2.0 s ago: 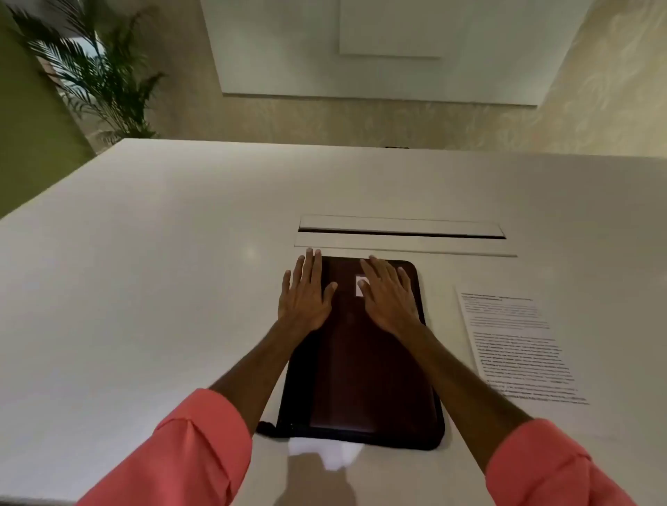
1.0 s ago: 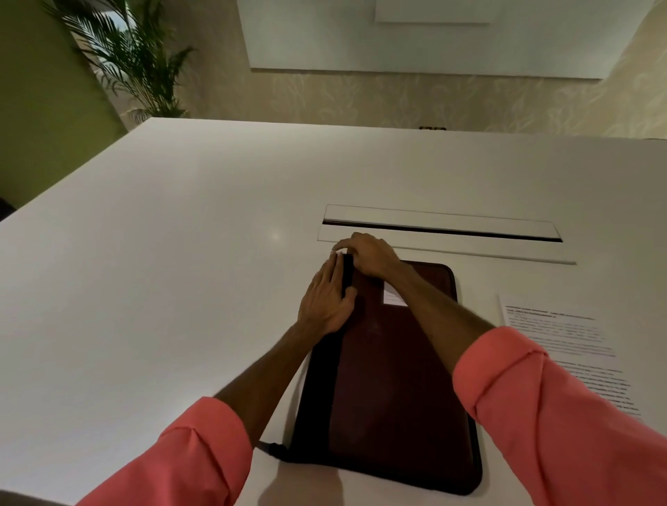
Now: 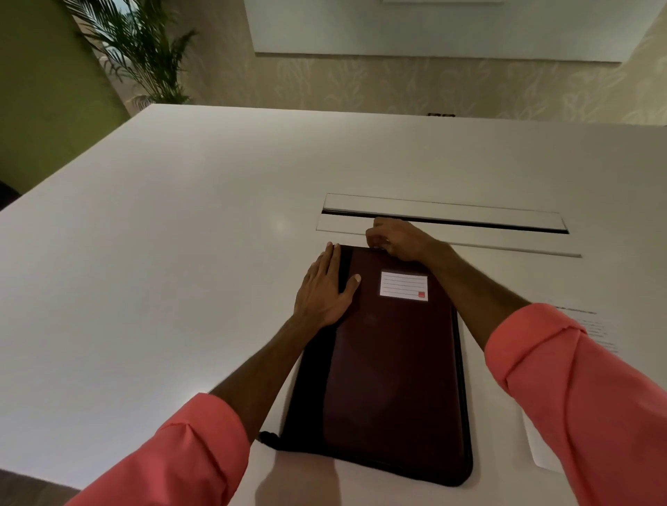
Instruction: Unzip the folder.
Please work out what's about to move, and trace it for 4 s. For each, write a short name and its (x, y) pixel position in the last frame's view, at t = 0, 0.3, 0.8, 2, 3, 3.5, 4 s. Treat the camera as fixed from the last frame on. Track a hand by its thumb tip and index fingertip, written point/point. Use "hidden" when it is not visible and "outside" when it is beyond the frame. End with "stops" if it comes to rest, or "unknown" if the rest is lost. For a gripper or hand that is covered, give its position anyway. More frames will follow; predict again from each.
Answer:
maroon zip folder: (382, 359) (382, 354) (383, 352) (384, 353) (382, 366) (379, 379) (376, 383)
left hand: (357, 274)/(335, 245) (358, 274)/(335, 245) (358, 276)/(336, 246) (345, 356)/(334, 310) (345, 359)/(331, 317) (307, 375)/(319, 335) (302, 380)/(316, 341)
right hand: (380, 244)/(376, 250) (417, 246)/(412, 252) (462, 263)/(457, 267) (472, 316)/(465, 312) (491, 460)/(478, 456) (425, 503)/(429, 503) (366, 491)/(367, 498)

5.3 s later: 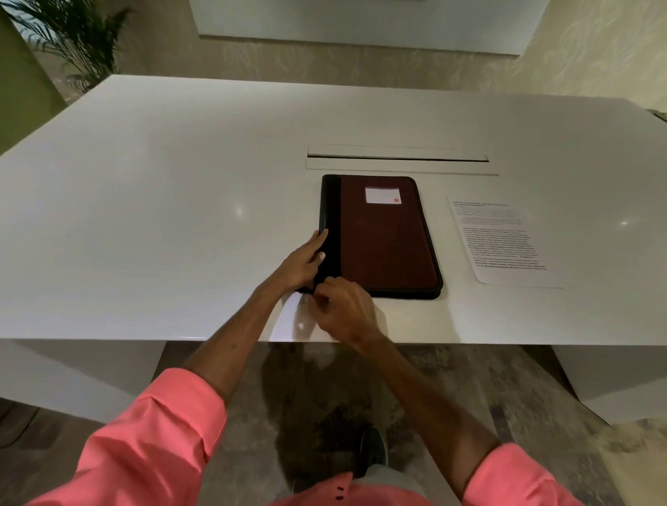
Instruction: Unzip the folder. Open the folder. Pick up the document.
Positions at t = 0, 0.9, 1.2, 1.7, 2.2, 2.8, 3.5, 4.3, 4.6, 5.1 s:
maroon zip folder: (376, 235) (375, 238) (378, 230) (352, 226) (318, 231) (316, 239) stops
left hand: (321, 254)/(325, 229) (341, 223)/(327, 207) (348, 209)/(344, 212) (349, 133)/(336, 115) (229, 176)/(228, 161) (233, 226)/(206, 212) (278, 218)/(252, 200) (472, 223)/(451, 200) (490, 231)/(470, 209) (487, 234)/(468, 216)
right hand: (312, 295)/(318, 302) (426, 238)/(429, 234) (434, 207)/(431, 216) (349, 151)/(339, 138) (309, 215)/(307, 197) (311, 238)/(317, 219) (346, 228)/(349, 209) (516, 226)/(522, 213) (538, 234)/(539, 230) (534, 231)/(534, 233)

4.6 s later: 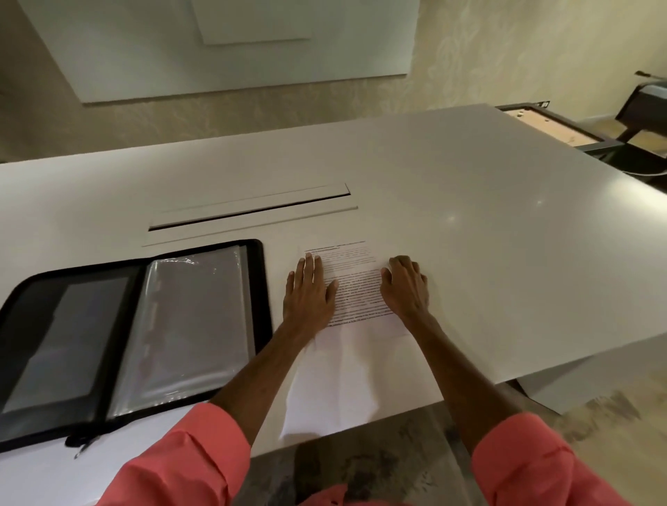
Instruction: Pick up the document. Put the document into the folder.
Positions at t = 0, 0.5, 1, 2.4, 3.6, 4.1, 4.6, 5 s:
printed paper document: (353, 290) (352, 287) (353, 285) (342, 221) (180, 234) (162, 218) (212, 162) (215, 172)
left hand: (334, 281)/(315, 259) (333, 284)/(317, 265) (333, 284)/(316, 263) (307, 232)/(310, 219) (150, 237)/(160, 231) (130, 220)/(143, 219) (169, 272)/(178, 261) (174, 274)/(177, 260)
right hand: (387, 271)/(392, 264) (386, 267)/(388, 268) (375, 262)/(375, 251) (373, 232)/(370, 222) (213, 217)/(212, 222) (199, 213)/(197, 212) (242, 189)/(239, 189) (242, 198)/(239, 196)

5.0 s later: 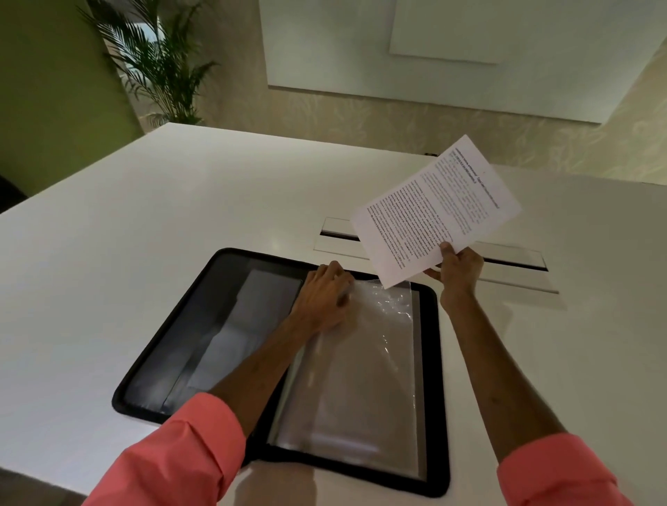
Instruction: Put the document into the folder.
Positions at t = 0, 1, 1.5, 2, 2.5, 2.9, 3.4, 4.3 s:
printed paper document: (434, 212) (395, 216) (392, 239) (389, 245) (393, 239) (389, 235) (388, 235) (369, 262)
left hand: (345, 298)/(351, 284) (343, 286)/(348, 277) (347, 286)/(352, 277) (318, 265)/(332, 277) (322, 274)/(326, 272) (319, 272)/(323, 271) (316, 272)/(321, 270) (345, 284)/(349, 280)
right hand: (445, 246)/(441, 242) (410, 243)/(408, 240) (412, 254)/(410, 249) (412, 260)/(412, 255) (416, 251)/(415, 249) (414, 246)/(414, 243) (415, 247)/(414, 244) (394, 260)/(390, 252)

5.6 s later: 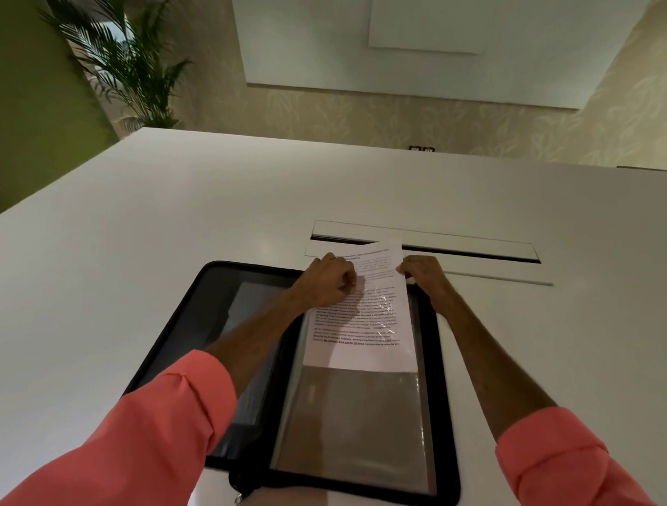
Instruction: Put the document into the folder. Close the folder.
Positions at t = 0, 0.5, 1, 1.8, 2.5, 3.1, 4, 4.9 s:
maroon zip folder: (285, 376) (285, 376) (285, 376) (285, 376) (285, 376) (285, 376) (285, 374) (272, 395)
printed paper document: (363, 308) (360, 314) (358, 338) (357, 369) (356, 385) (356, 401) stops
left hand: (347, 287)/(349, 284) (348, 289)/(349, 283) (349, 288)/(353, 281) (351, 285)/(352, 282) (352, 299)/(363, 281) (332, 323)/(332, 297) (170, 349)/(162, 333) (150, 277)/(174, 270)
right hand: (399, 270)/(401, 280) (398, 259)/(395, 257) (392, 266)/(384, 264) (368, 290)/(378, 292) (393, 296)/(381, 288) (366, 324)/(369, 301) (235, 359)/(247, 333) (230, 316)/(233, 293)

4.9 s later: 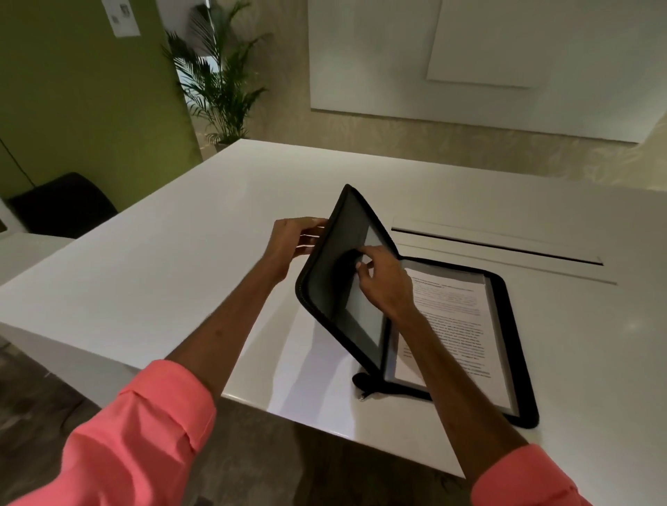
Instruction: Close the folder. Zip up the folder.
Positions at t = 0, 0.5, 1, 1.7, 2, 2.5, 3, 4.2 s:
maroon zip folder: (394, 318) (441, 315) (464, 327) (455, 331) (460, 334) stops
left hand: (315, 226)/(328, 224) (440, 244)/(447, 220) (478, 306)/(478, 279) (454, 329)/(445, 301) (436, 340)/(430, 316) (356, 369)/(378, 354) (364, 380)/(368, 382) (364, 380)/(365, 377)
right hand: (359, 264)/(359, 249) (469, 214)/(452, 237) (513, 301)/(514, 308) (491, 332)/(507, 316) (467, 339)/(482, 322) (403, 367)/(403, 356) (369, 394)/(381, 406) (429, 405)/(438, 416)

